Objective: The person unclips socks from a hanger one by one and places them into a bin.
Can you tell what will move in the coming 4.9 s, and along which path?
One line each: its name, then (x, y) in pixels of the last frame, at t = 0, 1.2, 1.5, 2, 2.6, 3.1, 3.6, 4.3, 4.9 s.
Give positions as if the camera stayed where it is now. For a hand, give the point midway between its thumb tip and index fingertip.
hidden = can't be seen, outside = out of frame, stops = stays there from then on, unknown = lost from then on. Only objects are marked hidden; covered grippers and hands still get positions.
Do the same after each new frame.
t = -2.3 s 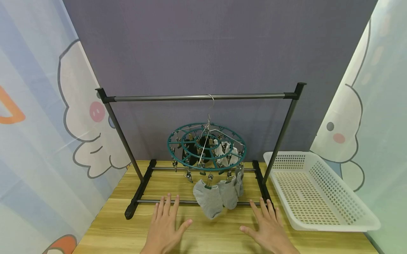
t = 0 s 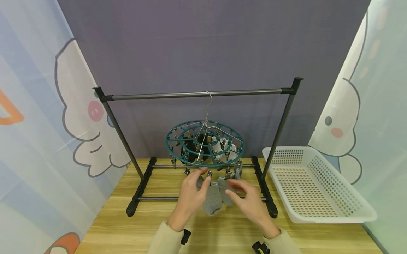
gray ankle sock: (212, 198) (213, 207) (213, 205) (213, 206) (216, 209) (228, 203) (243, 193) (271, 176) (300, 175)
left hand: (209, 176) (215, 177) (214, 179) (213, 179) (211, 178) (209, 176) (205, 174) (199, 173) (194, 172)
right hand: (227, 189) (214, 194) (214, 194) (213, 197) (217, 201) (232, 197) (251, 186) (283, 168) (315, 167)

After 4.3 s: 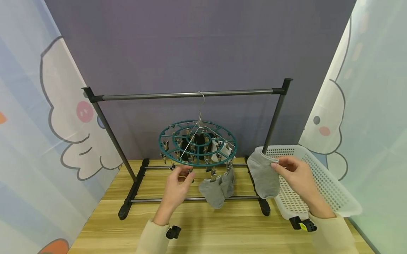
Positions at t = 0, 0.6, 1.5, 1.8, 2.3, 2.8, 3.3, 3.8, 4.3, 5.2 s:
gray ankle sock: (264, 174) (291, 173) (294, 191) (292, 197) stops
gray ankle sock: (213, 193) (213, 193) (213, 193) (213, 193) (213, 193) (213, 193) (213, 193) (213, 193) (213, 193) (204, 189)
left hand: (193, 173) (188, 173) (184, 172) (183, 172) stops
right hand: (275, 166) (306, 165) (305, 183) (308, 185) (293, 176) (273, 173) (249, 177) (232, 182) (215, 191) (211, 187)

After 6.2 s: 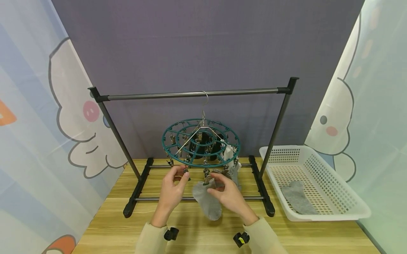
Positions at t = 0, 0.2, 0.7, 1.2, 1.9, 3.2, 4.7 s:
gray ankle sock: (207, 201) (203, 199) (208, 200) (210, 200) (215, 206) (213, 205) (238, 197)
left hand: (186, 173) (187, 172) (186, 171) (181, 171) (208, 177) (208, 181) (196, 175)
right hand: (208, 185) (207, 189) (208, 191) (209, 191) (209, 191) (208, 194) (242, 187)

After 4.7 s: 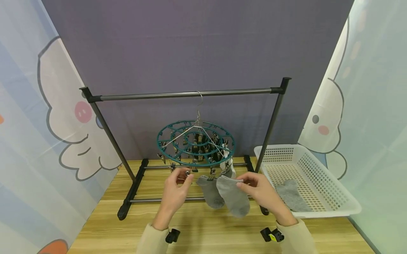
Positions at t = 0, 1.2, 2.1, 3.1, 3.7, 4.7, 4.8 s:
gray ankle sock: (233, 196) (272, 175) (291, 184) (288, 192) stops
left hand: (191, 175) (181, 172) (177, 172) (179, 173) stops
right hand: (237, 186) (283, 162) (302, 172) (297, 180) (273, 169) (225, 178) (222, 180)

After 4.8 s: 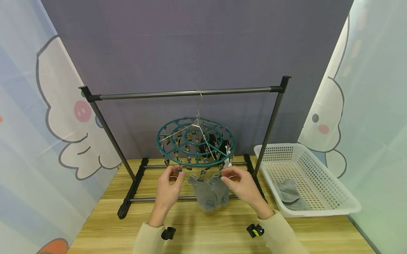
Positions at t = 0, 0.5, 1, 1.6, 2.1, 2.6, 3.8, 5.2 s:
darker gray ankle sock: (204, 193) (204, 193) (202, 194) (203, 200) (205, 201) (206, 203) (207, 204) (221, 205)
left hand: (182, 172) (183, 173) (183, 173) (181, 171) (175, 171) (195, 179) (204, 181) (198, 178)
right hand: (221, 179) (208, 185) (204, 188) (205, 188) (205, 188) (204, 189) (202, 191) (219, 193)

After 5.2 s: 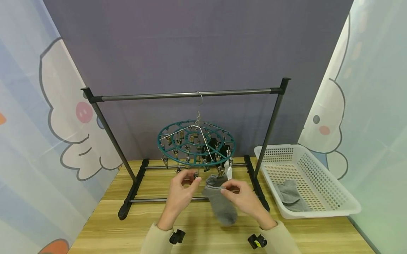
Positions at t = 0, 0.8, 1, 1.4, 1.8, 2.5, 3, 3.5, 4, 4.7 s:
darker gray ankle sock: (222, 205) (237, 194) (241, 191) (254, 183) (265, 177) (291, 176) (291, 188) (290, 198) stops
left hand: (199, 178) (194, 178) (192, 178) (187, 177) (184, 175) (180, 174) stops
right hand: (220, 194) (240, 182) (246, 178) (260, 170) (276, 165) (304, 163) (301, 177) (303, 182) (290, 173) (266, 169)

